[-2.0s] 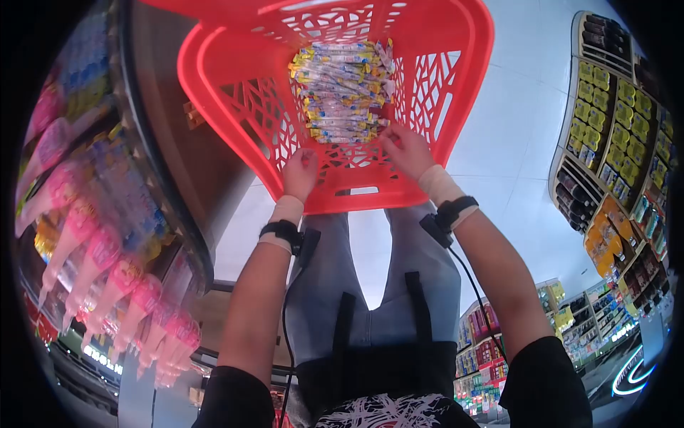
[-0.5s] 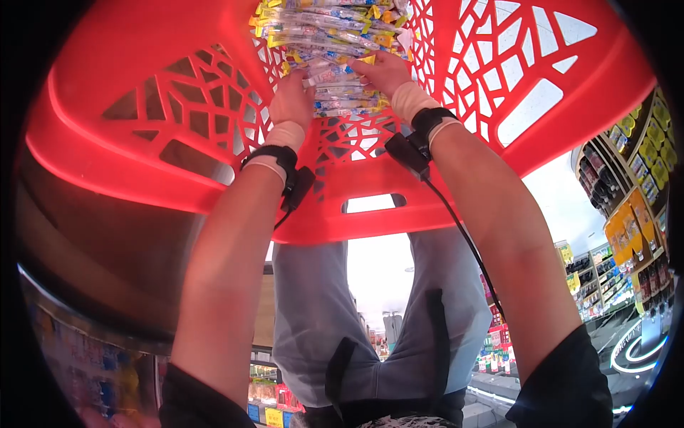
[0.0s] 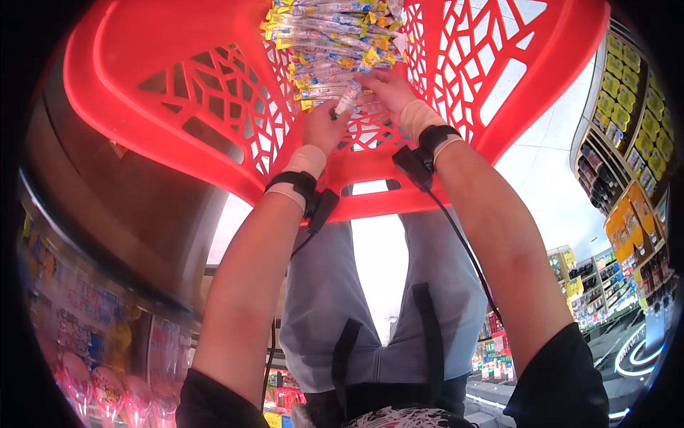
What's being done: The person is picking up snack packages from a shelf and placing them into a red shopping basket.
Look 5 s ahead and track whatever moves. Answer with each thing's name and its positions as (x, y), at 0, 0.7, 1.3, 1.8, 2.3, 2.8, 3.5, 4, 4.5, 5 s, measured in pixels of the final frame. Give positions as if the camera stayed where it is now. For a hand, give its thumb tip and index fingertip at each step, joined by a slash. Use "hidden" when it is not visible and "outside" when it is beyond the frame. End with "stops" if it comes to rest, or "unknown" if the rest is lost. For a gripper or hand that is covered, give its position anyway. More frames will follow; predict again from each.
long yellow-and-white snack stick pack: (347, 97) (381, 151) (463, 301) outside hidden hidden hidden hidden (67, 369) hidden
left hand: (353, 112)/(340, 109) (382, 169)/(388, 165) (446, 324)/(456, 299) outside unknown
right hand: (355, 74)/(358, 79) (380, 119)/(379, 130) (493, 294)/(468, 272) outside unknown

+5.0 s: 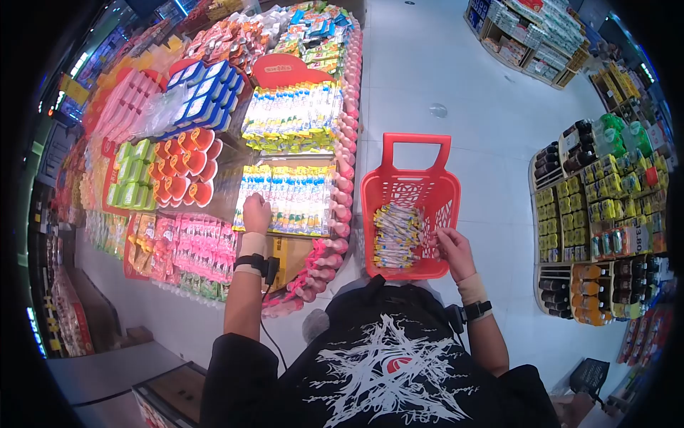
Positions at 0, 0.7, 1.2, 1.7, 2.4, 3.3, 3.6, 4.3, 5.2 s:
long yellow-and-white snack stick pack: hidden hidden hidden hidden hidden (393, 235) (393, 236) (399, 245) (427, 236)
left hand: (265, 203)/(261, 204) (349, 197)/(345, 201) (396, 232)/(392, 238) (393, 235)/(391, 240) (389, 235)/(388, 239) (384, 231)/(381, 232) (387, 229)/(385, 231) (395, 234)/(395, 237) (425, 229)/(429, 233)
right hand: (442, 233)/(434, 235) (474, 221)/(467, 225) (457, 230)/(452, 235) (439, 237)/(436, 243) (414, 231)/(412, 236) (402, 240)/(401, 235) (399, 241)/(401, 238) (403, 255)/(409, 253) (429, 245)/(426, 245)

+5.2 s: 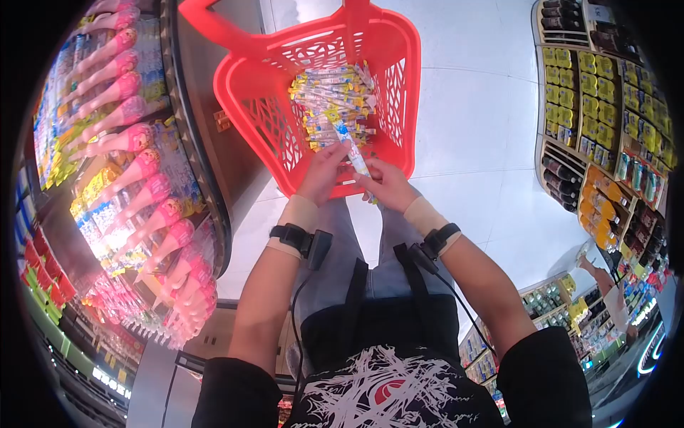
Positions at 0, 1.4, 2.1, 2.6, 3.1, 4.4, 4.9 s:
long yellow-and-white snack stick pack: (353, 153) outside outside (122, 392) (95, 256) hidden hidden
left hand: (346, 142)/(358, 144) outside outside (135, 405)/(140, 393) (99, 258)/(97, 260) (92, 258)/(85, 263) (91, 324)/(100, 318)
right hand: (357, 177)/(356, 168) outside/(365, 426) outside outside/(175, 412) (220, 399)/(211, 380) (375, 333)/(360, 311) (464, 283)/(448, 263)

